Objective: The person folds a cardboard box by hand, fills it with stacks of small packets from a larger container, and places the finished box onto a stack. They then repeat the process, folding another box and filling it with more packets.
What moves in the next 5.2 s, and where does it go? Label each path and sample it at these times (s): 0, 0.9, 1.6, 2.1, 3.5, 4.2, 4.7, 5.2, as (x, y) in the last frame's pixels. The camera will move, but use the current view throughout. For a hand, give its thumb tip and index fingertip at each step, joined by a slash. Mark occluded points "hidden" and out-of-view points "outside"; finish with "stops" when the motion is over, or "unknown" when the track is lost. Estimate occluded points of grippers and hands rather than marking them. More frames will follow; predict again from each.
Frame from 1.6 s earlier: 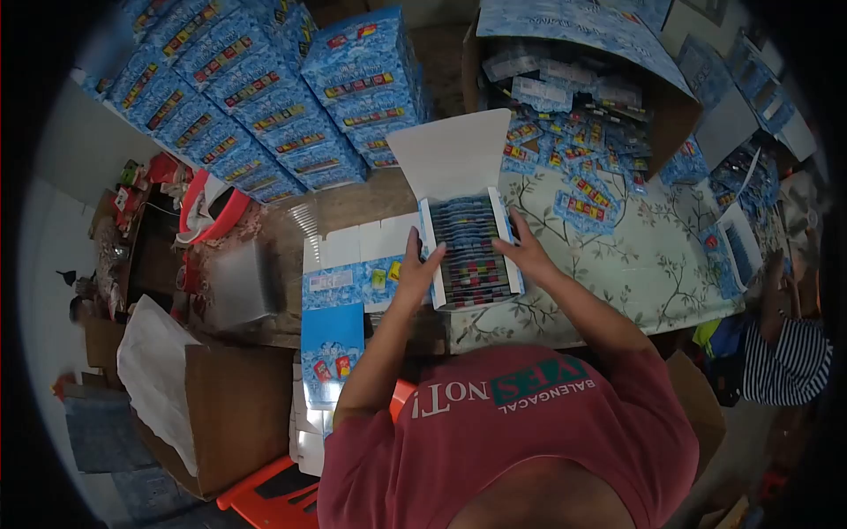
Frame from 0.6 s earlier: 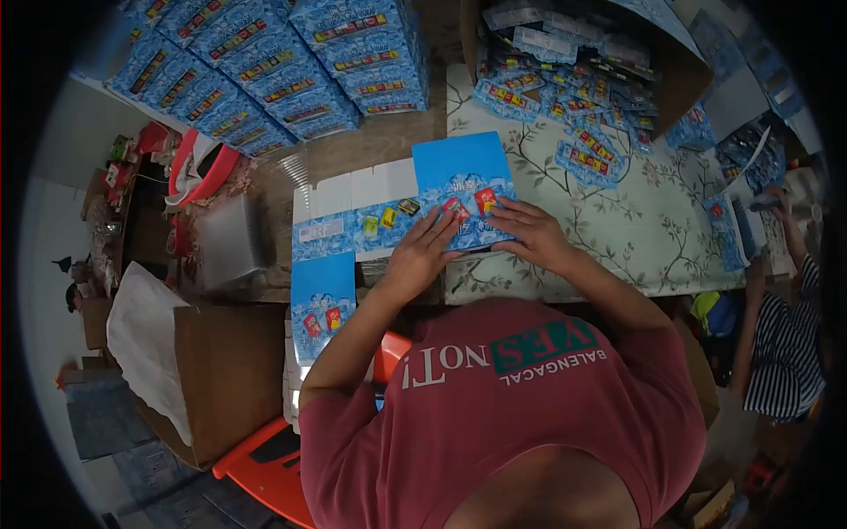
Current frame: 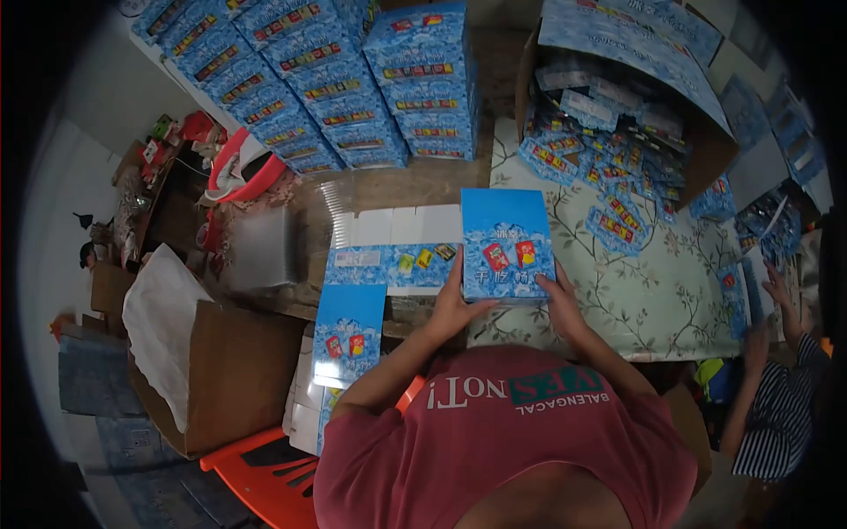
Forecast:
blue printed cardboard box: (507, 254) (409, 21) stops
blue printed cardboard box: (377, 268) (391, 268) (433, 271) (456, 210) (483, 207) (496, 219) (501, 233) (421, 218)
left hand: (495, 305)/(459, 246) (375, 251)/(347, 237) (370, 241)/(383, 243) (445, 198)/(463, 175) (483, 168)/(476, 156) (466, 201)/(466, 184) (438, 202)/(438, 205) (405, 314)/(417, 297)
right hand: (539, 277)/(543, 251) (445, 49)/(453, 30) (450, 235)/(458, 235) (495, 215)/(483, 215) (505, 263)/(509, 229) (509, 209)/(496, 188) (522, 197)/(517, 183) (533, 177)/(507, 181)

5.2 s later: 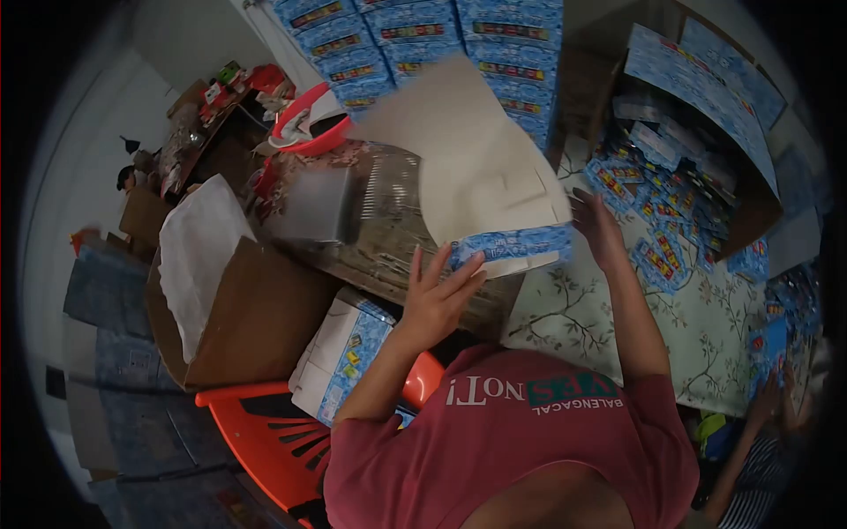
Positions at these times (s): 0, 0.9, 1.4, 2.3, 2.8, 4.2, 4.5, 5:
blue printed cardboard box: (492, 205) (477, 211) (481, 209) (481, 209) (469, 210) (446, 211) stops
clear ribbed plastic tray: (392, 185) (385, 213) (458, 217) (472, 220) (474, 211) hidden hidden hidden
left hand: (460, 291)/(476, 277) (356, 203)/(354, 197) (448, 211)/(452, 191) (498, 232)/(490, 207) (501, 249)/(482, 225) (461, 208)/(456, 183) (578, 240)/(576, 217) (593, 254)/(595, 221)
right hand: (600, 194)/(574, 192) (519, 211)/(531, 199) (560, 215)/(560, 206) (662, 193)/(680, 169) (673, 175)/(673, 175) (634, 216)/(654, 204) (631, 234)/(645, 220) (687, 228)/(695, 228)

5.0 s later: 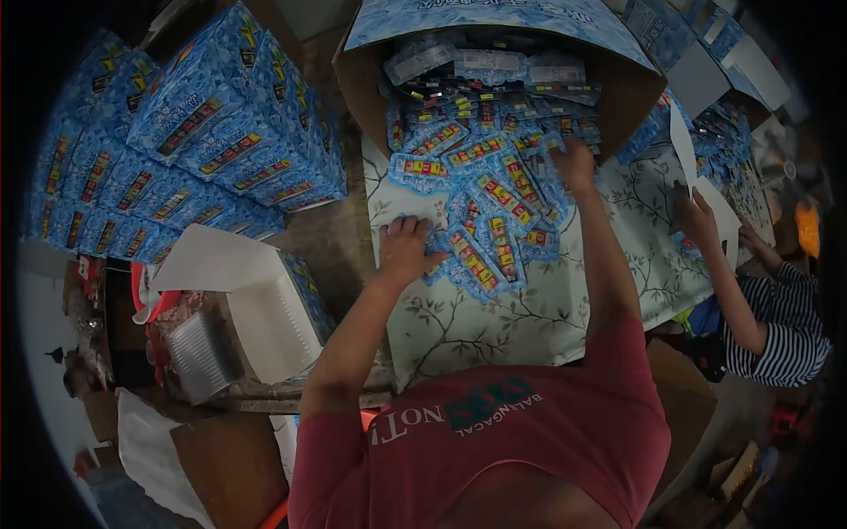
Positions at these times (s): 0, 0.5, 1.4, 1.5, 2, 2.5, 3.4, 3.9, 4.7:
stack of small blue packets: (437, 245) (411, 281) (433, 310) (437, 320) (453, 317) (446, 310) (441, 285) (442, 296) (447, 306)
left hand: (442, 261)/(425, 223) (401, 305)/(378, 267) (414, 336)/(408, 321) (424, 336)/(416, 317) (442, 335)/(431, 312) (433, 333)/(422, 306) (427, 305)/(421, 263) (425, 317)/(402, 273) (430, 339)/(420, 298)
right hand: (544, 155)/(555, 147) (477, 205)/(499, 184) (437, 266)/(435, 249) (439, 255)/(444, 225) (463, 243)/(465, 207) (471, 261)/(471, 243) (435, 158)/(440, 140) (454, 264)/(454, 260) (477, 263)/(472, 248)

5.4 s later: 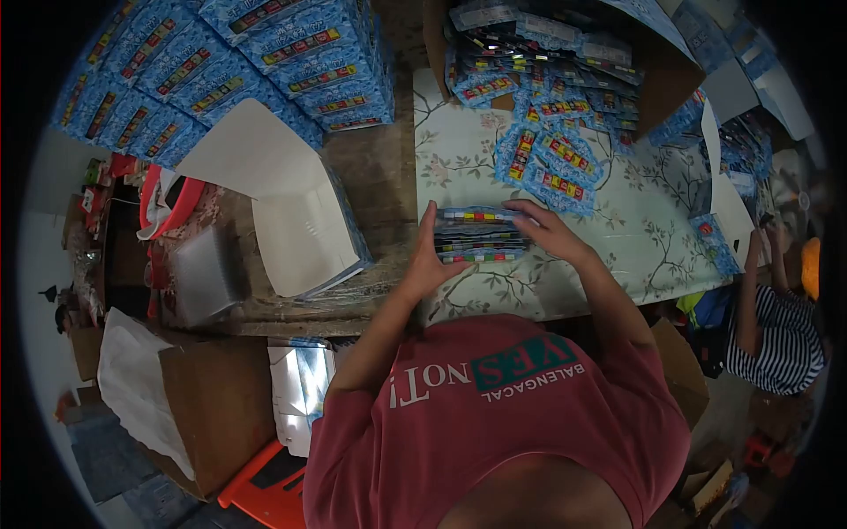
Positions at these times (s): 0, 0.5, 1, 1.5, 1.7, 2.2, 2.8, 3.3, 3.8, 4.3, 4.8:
blue printed cardboard box: (307, 231) (307, 231) (318, 213) (323, 207) (339, 194) (331, 195) stops
stack of small blue packets: (482, 235) (468, 212) (302, 241) (347, 251) (340, 225) stops
stack of small blue packets: hidden hidden hidden hidden hidden hidden hidden hidden (514, 101) (483, 197) (487, 247)
left hand: (468, 267)/(432, 204) (373, 249)/(344, 219) (277, 269)/(290, 264) (294, 254)/(301, 240) (295, 242)/(302, 232) (303, 217)/(269, 204) (371, 215)/(361, 192) (415, 213)/(412, 189) (465, 185)/(461, 176) (471, 222)/(461, 192) (472, 267)/(476, 236)
right hand: (512, 228)/(507, 207) (494, 238)/(495, 196) (331, 245)/(320, 206) (307, 263)/(325, 240) (319, 192)/(321, 178) (511, 50)/(519, 60) (526, 47)/(528, 57) (511, 48)/(520, 60) (530, 120)/(539, 123) (570, 159)/(583, 146) (546, 148)/(556, 138)

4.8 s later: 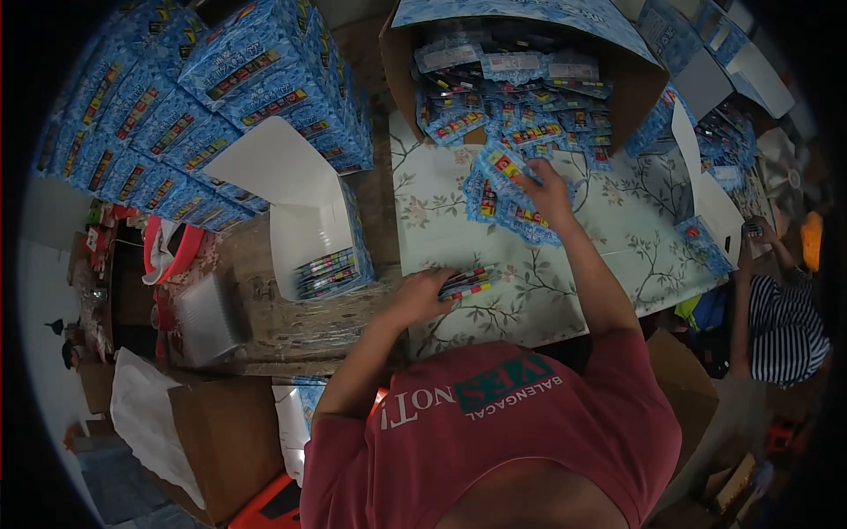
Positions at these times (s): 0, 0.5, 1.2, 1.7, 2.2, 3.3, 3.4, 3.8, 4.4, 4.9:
stack of small blue packets: (464, 283) (473, 278) (490, 288) (485, 282) (484, 282) stops
left hand: (452, 303)/(453, 273) (461, 302)/(453, 275) (475, 314)/(471, 270) (472, 307)/(463, 273) (475, 309)/(462, 262) (471, 310)/(468, 264) (471, 311)/(467, 265) (471, 309)/(467, 262) (471, 312)/(465, 267) (465, 313)/(451, 272)
right hand: (515, 179)/(525, 167) (535, 181)/(543, 170) (461, 230)/(467, 220) (500, 235)/(501, 232) (494, 199)/(496, 171) (516, 183)/(520, 175) (501, 205)/(508, 191) (480, 210)/(494, 182) (476, 220)/(489, 195) (462, 259)/(463, 256)

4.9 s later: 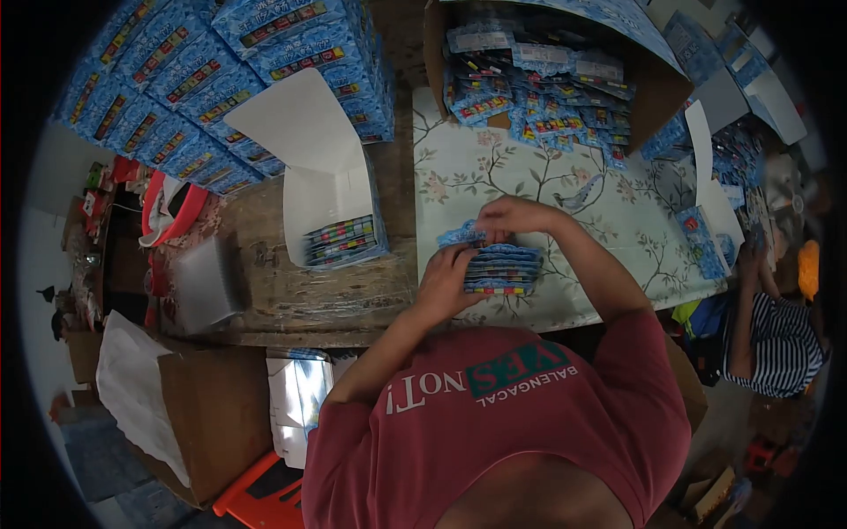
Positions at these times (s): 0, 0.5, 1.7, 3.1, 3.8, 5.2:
stack of small blue packets: (502, 267) (497, 263) (326, 153) (338, 206) stops
stack of small blue packets: hidden hidden hidden (471, 95) (482, 128) (463, 253)
left hand: (481, 291)/(473, 248) (479, 292)/(466, 243) (347, 237)/(335, 226) (390, 226)/(384, 206) (457, 202)/(443, 188) (456, 282)/(435, 232)
right hand: (484, 236)/(484, 233) (493, 247)/(500, 236) (341, 186)/(353, 131) (486, 66)/(487, 79) (497, 131)/(507, 127) (476, 251)/(468, 225)

